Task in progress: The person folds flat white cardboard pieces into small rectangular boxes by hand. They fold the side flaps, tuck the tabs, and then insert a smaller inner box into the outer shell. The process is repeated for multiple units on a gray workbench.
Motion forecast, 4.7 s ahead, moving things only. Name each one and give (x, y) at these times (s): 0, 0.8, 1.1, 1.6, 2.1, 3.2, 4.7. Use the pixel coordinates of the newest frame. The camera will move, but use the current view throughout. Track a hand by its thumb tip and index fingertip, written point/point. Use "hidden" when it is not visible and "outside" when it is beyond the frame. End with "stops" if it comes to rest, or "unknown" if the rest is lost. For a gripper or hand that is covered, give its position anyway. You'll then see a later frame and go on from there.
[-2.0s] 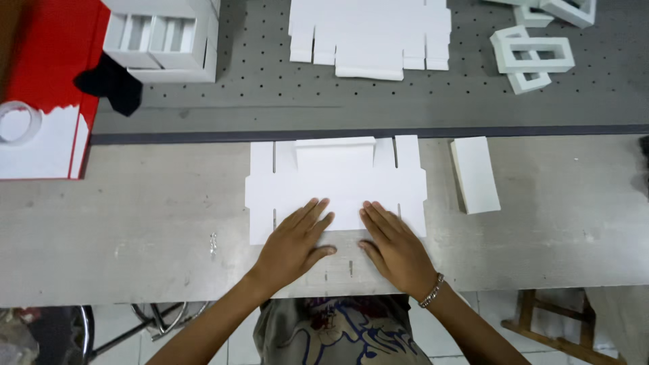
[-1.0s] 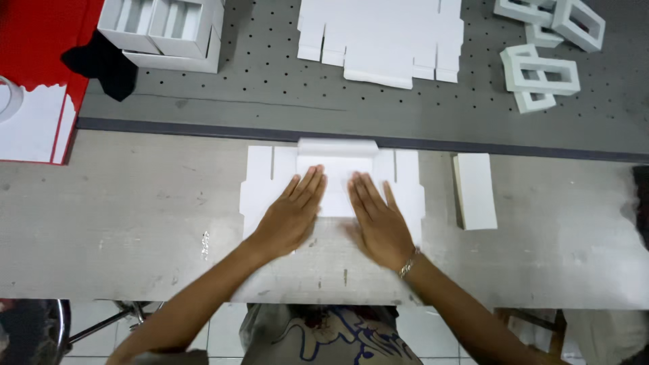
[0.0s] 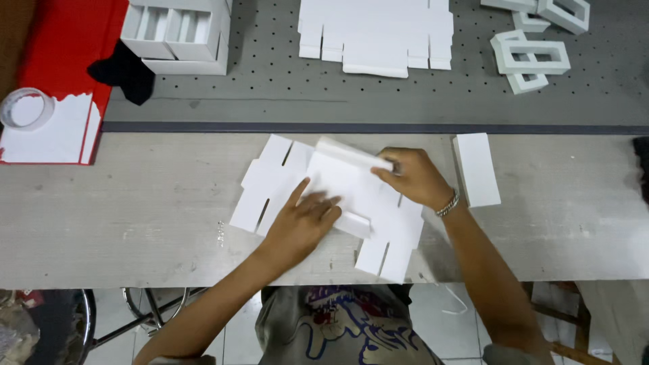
white cardboard box blank: (335, 198) (345, 171) (345, 175) (353, 193) (346, 186) (342, 182) (341, 188)
left hand: (330, 222)/(335, 215) (320, 216)/(322, 195) (332, 297)/(337, 215) (341, 312)/(350, 239) (311, 243)/(331, 230) (342, 260)/(342, 212) (348, 310)/(340, 240)
right hand: (376, 173)/(373, 165) (356, 263)/(348, 212) (357, 261)/(353, 229) (355, 297)/(348, 229) (391, 248)/(369, 215) (355, 247)/(342, 209) (330, 291)/(339, 237)

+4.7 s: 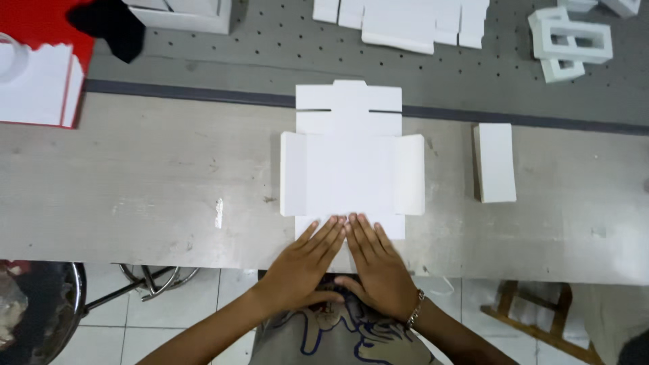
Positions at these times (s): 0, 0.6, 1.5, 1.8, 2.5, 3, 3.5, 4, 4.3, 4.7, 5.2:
white cardboard box blank: (351, 172) (351, 173) (347, 171) (348, 170) (376, 200) (369, 165) (365, 161) stops
left hand: (350, 301)/(346, 229) (341, 241)/(340, 215) (362, 234)/(346, 168) (363, 240)/(352, 165) (322, 230)/(326, 240) (310, 193)/(326, 165) (307, 190)/(309, 177) (305, 174)/(302, 165) (306, 170)/(308, 139) (304, 186)/(312, 161) (327, 211)/(311, 147)
right hand: (331, 279)/(344, 225) (353, 240)/(354, 221) (347, 231)/(347, 171) (331, 232)/(333, 168) (411, 146)/(420, 101) (378, 169)/(382, 137) (323, 196)/(321, 178) (318, 171)/(330, 176) (323, 170)/(328, 146) (322, 193)/(309, 173) (323, 203)/(315, 163)

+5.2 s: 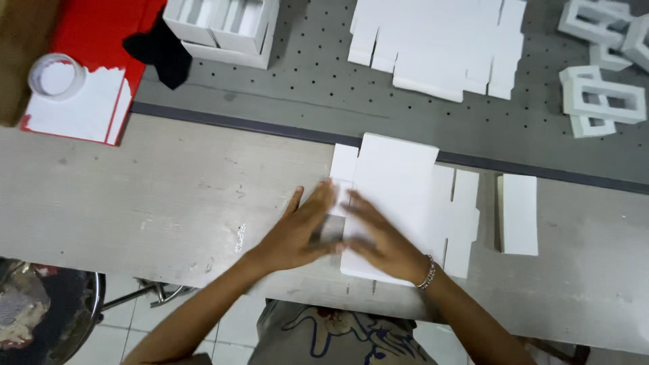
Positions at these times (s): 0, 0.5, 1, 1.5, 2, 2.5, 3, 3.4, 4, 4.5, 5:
white cardboard box blank: (391, 206) (391, 231) (357, 210) (355, 179) (348, 196) (359, 198) (358, 198) (358, 196) (359, 201) (359, 205) (366, 176)
left hand: (348, 254)/(338, 188) (328, 200)/(331, 187) (291, 200)/(266, 178) (360, 249)/(356, 230) (393, 229)/(410, 235) (396, 222)/(405, 213) (394, 223)/(399, 202) (396, 220)/(402, 211) (387, 215)/(404, 211) (343, 156)/(345, 141) (337, 259)/(346, 203)
right hand: (345, 244)/(340, 203) (349, 250)/(340, 222) (340, 249)/(343, 212) (360, 248)/(356, 239) (391, 240)/(389, 241) (425, 236)/(415, 225) (417, 217)/(423, 222) (413, 216)/(412, 211) (387, 256)/(401, 217) (437, 204)/(475, 176) (363, 269)/(362, 228)

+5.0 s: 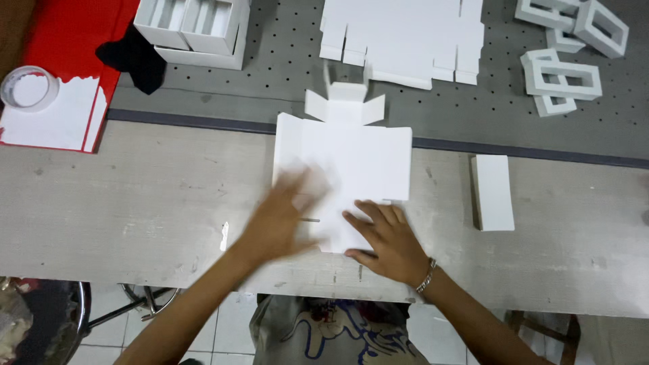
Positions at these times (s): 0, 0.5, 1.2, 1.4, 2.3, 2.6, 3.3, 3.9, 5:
white cardboard box blank: (343, 162) (347, 196) (347, 185) (355, 177) (351, 169) stops
left hand: (320, 246)/(325, 189) (316, 298)/(344, 255) (327, 264)/(335, 241) (309, 231)/(318, 217) (349, 254)/(346, 192) (336, 187)/(333, 140) (320, 237)/(324, 230) (339, 270)/(344, 216) (336, 198)/(348, 171)
right hand: (347, 254)/(343, 214) (350, 295)/(343, 252) (375, 263)/(359, 228) (377, 242)/(362, 216) (340, 240)/(347, 200) (362, 206)/(368, 166) (366, 244)/(355, 233) (341, 250)/(350, 216) (357, 194)/(358, 162)

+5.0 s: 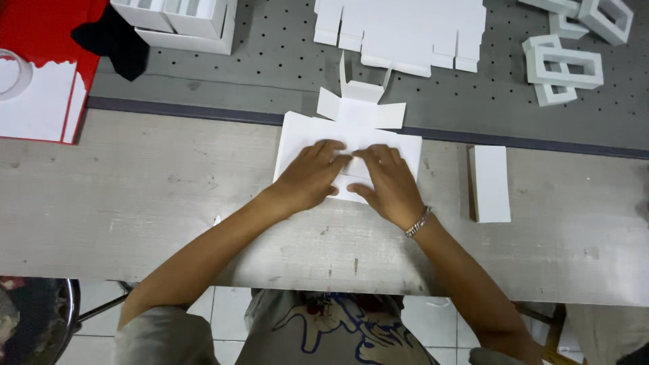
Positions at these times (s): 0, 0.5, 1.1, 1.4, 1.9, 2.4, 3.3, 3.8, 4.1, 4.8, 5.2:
white cardboard box blank: (350, 157) (347, 155) (363, 181) (359, 190) (357, 176) (358, 175) (346, 181) (307, 117) (292, 163) (312, 181) (311, 178)
left hand: (334, 191)/(346, 163) (352, 215)/(352, 150) (318, 206)/(323, 203) (310, 177)/(314, 169) (300, 203)/(300, 194) (301, 186)/(297, 144) (285, 171)/(274, 120) (271, 174)/(261, 163) (337, 222)/(330, 212) (341, 199)/(350, 199) (334, 201)/(350, 166)
right hand: (355, 187)/(356, 154) (308, 222)/(321, 156) (394, 197)/(396, 175) (320, 239)/(313, 196) (321, 217)/(315, 192) (316, 184)/(322, 159) (298, 195)/(293, 169) (355, 209)/(348, 212) (343, 218)/(333, 204) (379, 207)/(368, 198) (360, 189)/(368, 172)

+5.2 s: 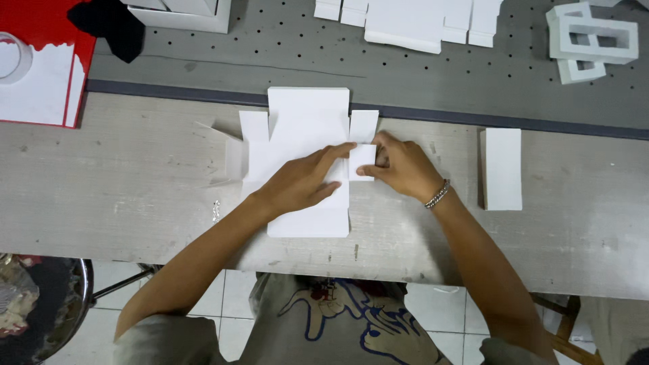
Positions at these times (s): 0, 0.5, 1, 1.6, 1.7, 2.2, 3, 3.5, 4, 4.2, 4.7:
white cardboard box blank: (308, 162) (310, 158) (309, 154) (306, 151) (313, 152) (322, 166) (357, 178) (358, 174) (359, 167) stops
left hand: (333, 186)/(349, 149) (344, 202)/(355, 170) (348, 211)/(361, 170) (280, 235)/(297, 223) (262, 216)/(275, 211) (231, 164)/(226, 147) (276, 209)/(306, 194) (327, 196)/(331, 192) (342, 182)/(341, 179) (340, 180)/(343, 179) (338, 181)/(346, 184)
right hand: (361, 173)/(370, 155) (364, 205)/(362, 175) (354, 214)/(361, 172) (353, 227)/(348, 212) (362, 252)/(352, 225) (399, 251)/(396, 246) (402, 202)/(398, 202) (376, 198)/(380, 195) (370, 189)/(371, 186) (370, 187)/(372, 187) (372, 187)/(365, 184)

